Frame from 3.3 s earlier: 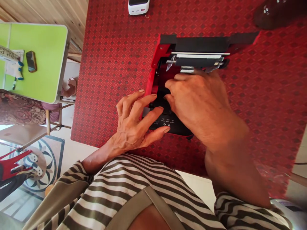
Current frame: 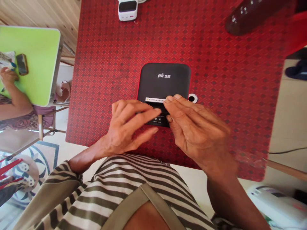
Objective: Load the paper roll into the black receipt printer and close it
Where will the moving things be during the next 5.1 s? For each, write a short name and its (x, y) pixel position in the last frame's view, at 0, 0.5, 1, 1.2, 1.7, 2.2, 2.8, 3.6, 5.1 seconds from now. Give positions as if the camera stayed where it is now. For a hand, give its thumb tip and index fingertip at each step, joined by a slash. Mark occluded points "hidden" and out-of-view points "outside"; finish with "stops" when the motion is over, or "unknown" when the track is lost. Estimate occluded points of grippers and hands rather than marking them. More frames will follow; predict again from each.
black and red receipt printer: (164, 94) (164, 94) (163, 95) (163, 94) (162, 96) (163, 96) (163, 91) (164, 88) (164, 88)
black paper roll with white ends: (159, 95) (159, 95) (159, 95) (159, 95) (159, 95) (159, 95) (159, 95) (154, 93) (199, 72)
left hand: (154, 124)/(159, 111) (141, 100)/(136, 86) (140, 99)/(133, 79) (138, 106)/(134, 87) (141, 107)/(138, 91) (142, 108)/(139, 87) (141, 108)/(138, 88) (138, 115)/(137, 89) unknown
right hand: (171, 117)/(155, 102) (177, 118)/(169, 102) (175, 116)/(167, 103) (177, 118)/(176, 97) (203, 116)/(208, 99) (185, 126)/(188, 112) (187, 123)/(189, 111) (155, 90)/(150, 93) (186, 80)/(200, 70)

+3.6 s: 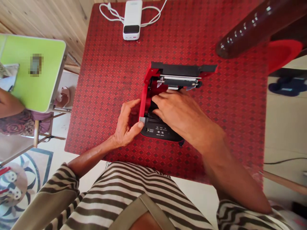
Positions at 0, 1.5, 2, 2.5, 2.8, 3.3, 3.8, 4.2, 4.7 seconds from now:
black paper roll with white ends: (155, 105) (197, 89) stops
black paper roll with white ends: (194, 115) (194, 115) (192, 114) (174, 110) (161, 108) (158, 107) (158, 106) (160, 107) (163, 107)
right hand: (157, 103)/(151, 105) (185, 94)/(196, 86) (179, 120)/(184, 109) unknown

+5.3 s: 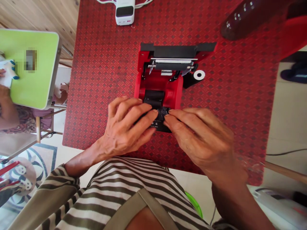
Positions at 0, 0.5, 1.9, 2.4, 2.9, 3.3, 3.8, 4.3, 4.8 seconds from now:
black and red receipt printer: (160, 91) (160, 91) (160, 91) (159, 99) (159, 100) (160, 99) (159, 99) (159, 100) (159, 94)
left hand: (151, 124)/(156, 116) (150, 130)/(157, 121) (130, 113)/(126, 97) (136, 113)/(135, 95) (135, 115)/(135, 95) (135, 115)/(136, 96) (134, 114)/(135, 97) stops
right hand: (167, 119)/(163, 119) (182, 77)/(179, 47) (185, 120)/(190, 97) (174, 133)/(176, 111) (174, 132)/(175, 111) (174, 132)/(174, 112) (174, 131)/(175, 111) (172, 132)/(177, 110) (170, 133)/(176, 112)

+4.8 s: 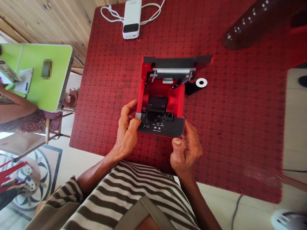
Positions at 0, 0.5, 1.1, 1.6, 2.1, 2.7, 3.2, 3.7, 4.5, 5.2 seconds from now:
black paper roll with white ends: (197, 86) (197, 86) (197, 86) (197, 86) (197, 86) (197, 84) hidden (166, 100) (155, 98) (155, 98)
black paper roll with white ends: (157, 104) (157, 104) (157, 102) (222, 102) (194, 115) stops
left hand: (137, 118)/(138, 102) (138, 117)/(136, 101) (131, 102)/(136, 95) (132, 102)/(137, 95) (132, 102)/(136, 95) (132, 103)/(136, 95) (129, 109)/(131, 92) (145, 121)/(151, 111) (146, 112)/(156, 111) (147, 112)/(154, 112)
right hand: (174, 138)/(179, 118) (159, 104)/(152, 102) (156, 103)/(152, 104) (205, 110)/(216, 96) (185, 121)/(189, 109) (185, 92)/(192, 78) (287, 122)/(263, 79) (173, 106)/(165, 94) (162, 95)/(153, 101) (165, 116)/(154, 111)

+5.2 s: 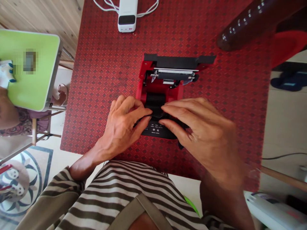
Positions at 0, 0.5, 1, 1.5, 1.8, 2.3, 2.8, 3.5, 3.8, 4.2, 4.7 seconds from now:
black and red receipt printer: (161, 98) (161, 98) (161, 98) (161, 98) (161, 98) (161, 105) (161, 105) (160, 106) (160, 106) (160, 107) (160, 103)
left hand: (145, 113)/(152, 113) (151, 124)/(152, 120) (151, 124)/(152, 120) (160, 126)/(161, 112) (165, 105)/(172, 82) (156, 135)/(160, 110) (155, 143)/(158, 110) (136, 118)/(133, 101) (137, 116)/(134, 102) (137, 115)/(134, 102) (138, 113)/(135, 102)
right hand: (163, 118)/(153, 112) (166, 125)/(152, 122) (161, 128)/(148, 127) (157, 133)/(152, 129) (156, 135)/(155, 128) (157, 136)/(158, 127) (155, 137)/(157, 128) (175, 141)/(182, 130) (172, 139)/(179, 127) stops

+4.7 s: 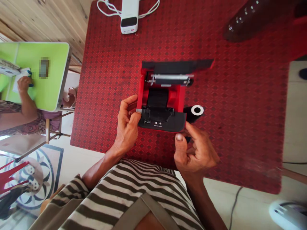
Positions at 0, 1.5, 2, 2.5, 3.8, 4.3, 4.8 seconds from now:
black paper roll with white ends: (158, 98) (156, 97) (157, 96) hidden (200, 76) stops
black paper roll with white ends: (194, 112) (194, 112) (194, 112) (194, 112) (195, 112) (226, 105) (164, 95)
left hand: (141, 108)/(138, 98) (155, 143)/(138, 92) (153, 143)/(137, 93) (154, 141)/(137, 93) (151, 141)/(136, 93) (152, 146)/(134, 93) (152, 117)/(154, 110)
right hand: (176, 133)/(181, 119) (158, 93)/(152, 95) (158, 95)/(151, 94) unknown

